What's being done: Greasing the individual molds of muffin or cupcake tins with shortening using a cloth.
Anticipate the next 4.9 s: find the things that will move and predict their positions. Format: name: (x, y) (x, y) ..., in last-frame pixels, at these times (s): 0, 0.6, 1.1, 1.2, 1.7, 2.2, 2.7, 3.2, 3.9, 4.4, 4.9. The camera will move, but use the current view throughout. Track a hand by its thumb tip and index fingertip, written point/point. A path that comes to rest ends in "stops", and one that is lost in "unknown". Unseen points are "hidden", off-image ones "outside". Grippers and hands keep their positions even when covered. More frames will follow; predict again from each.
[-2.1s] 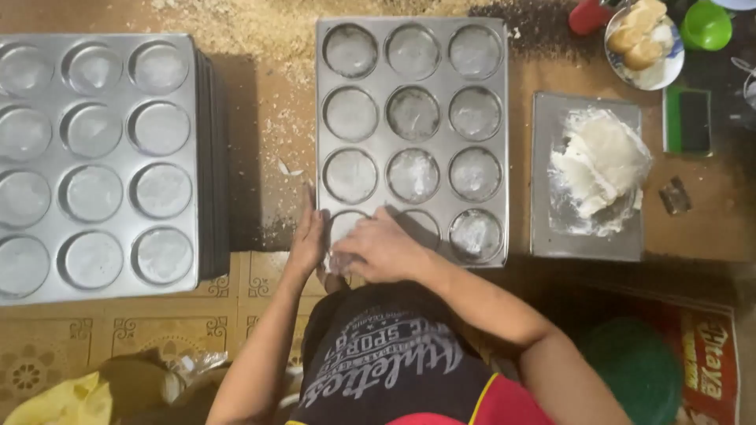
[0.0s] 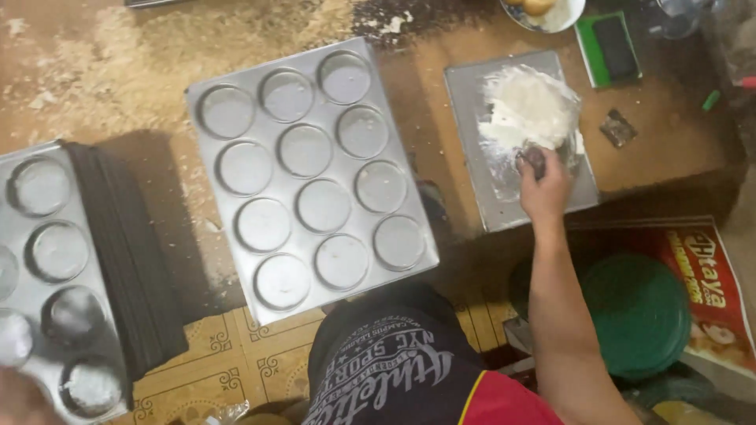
silver twelve-cup muffin tin: (313, 178) (317, 180) (324, 182) (320, 170) (319, 164) (319, 171) (328, 186) (327, 186) (329, 179) (328, 173) (322, 166)
crumpled multicolored wiping cloth: (432, 210) (426, 179) (285, 91) (220, 87) (274, 81) (278, 50) (248, 141) (216, 124) (221, 140) (186, 185) (199, 151)
small dark greasing cloth ball: (534, 159) (520, 178) stops
left hand: (55, 284)/(14, 269) (249, 214)/(221, 205) (244, 208)/(206, 184) (240, 206)/(203, 184) (242, 201)/(206, 185) (250, 205)/(215, 190) (246, 214)/(214, 199) (235, 218)/(208, 202) (250, 215)/(217, 199) (243, 216)/(214, 203) (237, 217)/(213, 201)
right hand: (519, 161)/(531, 149) (429, 187)/(426, 178) (319, 110)/(318, 98) (278, 111)/(274, 98) (310, 80)/(312, 68) (307, 52)/(304, 32) (282, 124)/(274, 119) (267, 110)/(269, 106) (269, 139)/(259, 132) (231, 168)/(226, 163) (258, 148)/(260, 144)

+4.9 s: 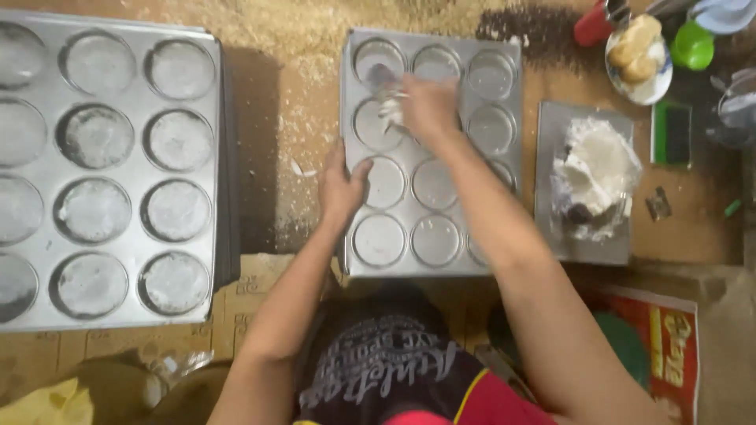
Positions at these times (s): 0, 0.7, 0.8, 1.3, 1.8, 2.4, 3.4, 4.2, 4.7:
silver twelve-cup muffin tin: (435, 151) (440, 165) (441, 166) (444, 163) (435, 164) (436, 170) (434, 155) (439, 163) (443, 168)
crumpled multicolored wiping cloth: (387, 97) (458, 165) (421, 162) (534, 178) (402, 201) (332, 256) (401, 207) (367, 241) (385, 186)
left hand: (367, 169)/(342, 147) (376, 173)/(348, 146) (385, 175)/(353, 143) (381, 171)/(353, 138) (372, 167)/(344, 137) (371, 172)/(341, 134) (369, 172)/(338, 137) (374, 175)/(347, 139) (366, 168)/(351, 144)
right hand: (402, 114)/(405, 111) (472, 168)/(476, 164) (431, 171)/(431, 158) (547, 179)/(551, 174) (420, 218)/(421, 210) (354, 268)/(338, 260) (410, 214)/(417, 206) (378, 254)/(379, 253) (391, 195)/(394, 191)

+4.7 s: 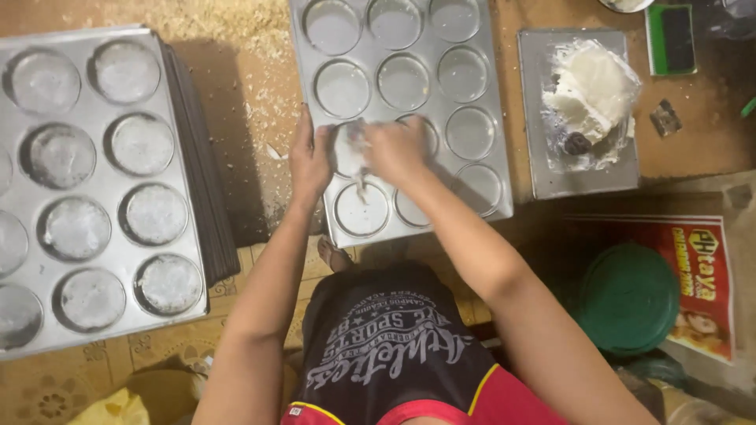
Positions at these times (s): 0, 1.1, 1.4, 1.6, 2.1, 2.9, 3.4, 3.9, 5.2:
silver twelve-cup muffin tin: (408, 111) (398, 106) (397, 109) (400, 109) (404, 111) (236, 69) (302, 91) (356, 109) (406, 106)
crumpled multicolored wiping cloth: (357, 144) (405, 28) (391, 59) (394, 2) (451, 43) (524, 130) (500, 136) (507, 151) (507, 151)
small dark greasing cloth ball: (576, 144) (576, 144) (576, 144) (576, 144) (576, 144) (576, 144) (576, 144) (601, 112) (484, 99)
left hand: (327, 128)/(307, 107) (335, 131)/(306, 111) (333, 134)/(303, 111) (335, 138)/(306, 114) (343, 127)/(309, 111) (224, 102)/(205, 62) unknown
right hand: (360, 151)/(363, 147) (406, 45)/(405, 46) (399, 68)/(399, 60) (412, 10)/outside (458, 51)/(459, 39) (522, 132)/(528, 127) (500, 146)/(503, 125) (593, 113)/(602, 115) (481, 109)/(478, 98)

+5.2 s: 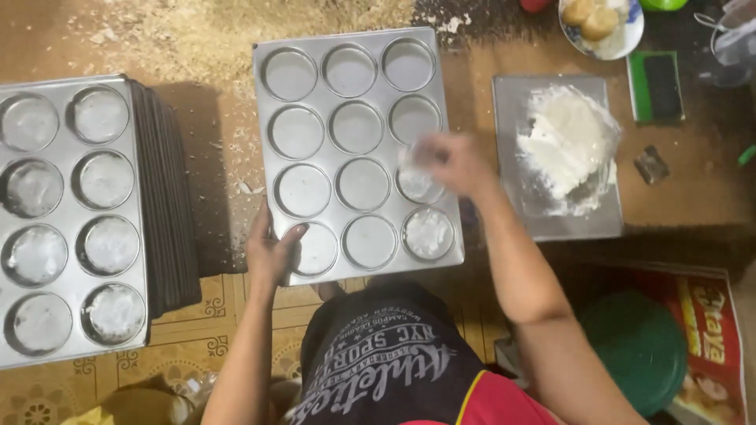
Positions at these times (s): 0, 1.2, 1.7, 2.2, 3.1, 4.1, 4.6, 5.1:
silver twelve-cup muffin tin: (359, 156) (359, 158) (359, 158) (371, 153) (355, 157) (357, 158) (83, 194) (75, 215)
small dark greasing cloth ball: (423, 156) (271, 81) (347, 118) (562, 152) (358, 187) (371, 223) (354, 223) (366, 228)
left hand: (304, 228)/(266, 196) (292, 230)/(261, 200) (301, 231)/(268, 203) (304, 233)/(292, 212) (270, 236)/(273, 220) (267, 241)/(252, 231) outside outside
right hand: (421, 165)/(418, 154) (264, 93)/(264, 74) (341, 128)/(346, 113) (557, 151)/(569, 145) (355, 198)/(354, 181) (369, 242)/(354, 221) (349, 239)/(346, 218) (353, 242)/(352, 223)

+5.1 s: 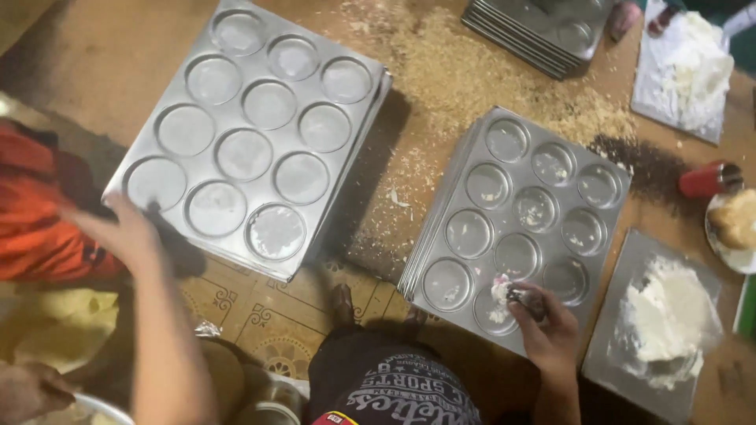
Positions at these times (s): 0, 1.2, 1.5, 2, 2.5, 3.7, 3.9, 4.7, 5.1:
crumpled multicolored wiping cloth: hidden (573, 305) (625, 306) (499, 269) (504, 309) (514, 308) (497, 305) (440, 285) (449, 300)
small dark greasing cloth ball: (517, 297) (641, 350) stops
left hand: (110, 194)/(55, 212) (472, 273)/(455, 254) (452, 273)/(434, 253) (444, 271)/(423, 239) (451, 266)/(420, 232) (444, 271)/(426, 239) (445, 271)/(424, 239) (434, 256)/(419, 238) (440, 258)/(424, 239)
right hand: (511, 305)/(519, 289) (561, 307)/(567, 302) (612, 321)/(626, 307) (503, 283)/(503, 278) (503, 314)/(500, 315) (515, 311)/(515, 306) (493, 300)/(493, 294) (437, 276)/(431, 273) (452, 298)/(457, 307)

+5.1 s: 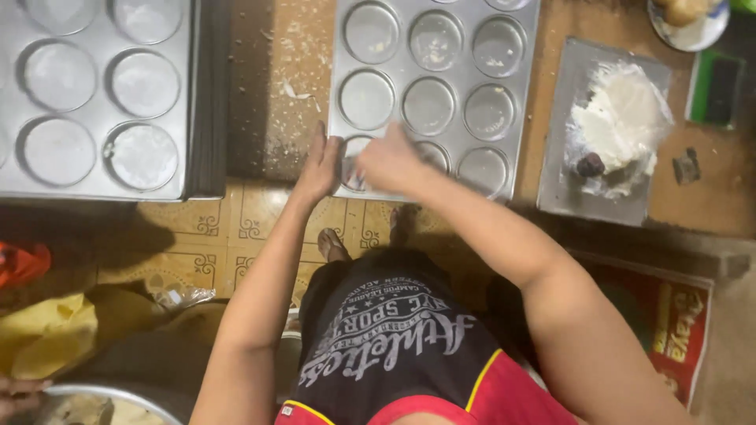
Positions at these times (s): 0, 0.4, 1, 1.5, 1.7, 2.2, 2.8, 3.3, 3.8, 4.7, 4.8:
crumpled multicolored wiping cloth: (356, 174) (356, 146) (479, 115) (491, 110) (471, 123) (420, 110) (423, 107) (359, 107) (435, 38) outside (445, 24)
left hand: (335, 131)/(322, 119) (333, 127)/(321, 114) (358, 92)/(334, 68) (363, 88)/(338, 68) (366, 91)/(336, 70) (358, 86)/(332, 62) (345, 86)/(325, 63) (341, 78)/(320, 67) (366, 65)/(335, 36) (360, 74)/(334, 45) (359, 74)/(336, 44)
right hand: (371, 173)/(378, 181) (370, 141)/(368, 142) (483, 123)/(483, 120) (512, 108)/(515, 114) (476, 141)/(473, 139) (425, 114)/(421, 110) (436, 112)/(436, 108) (370, 113)/(364, 109) (450, 31)/(453, 43) outside (458, 30)/(465, 15)

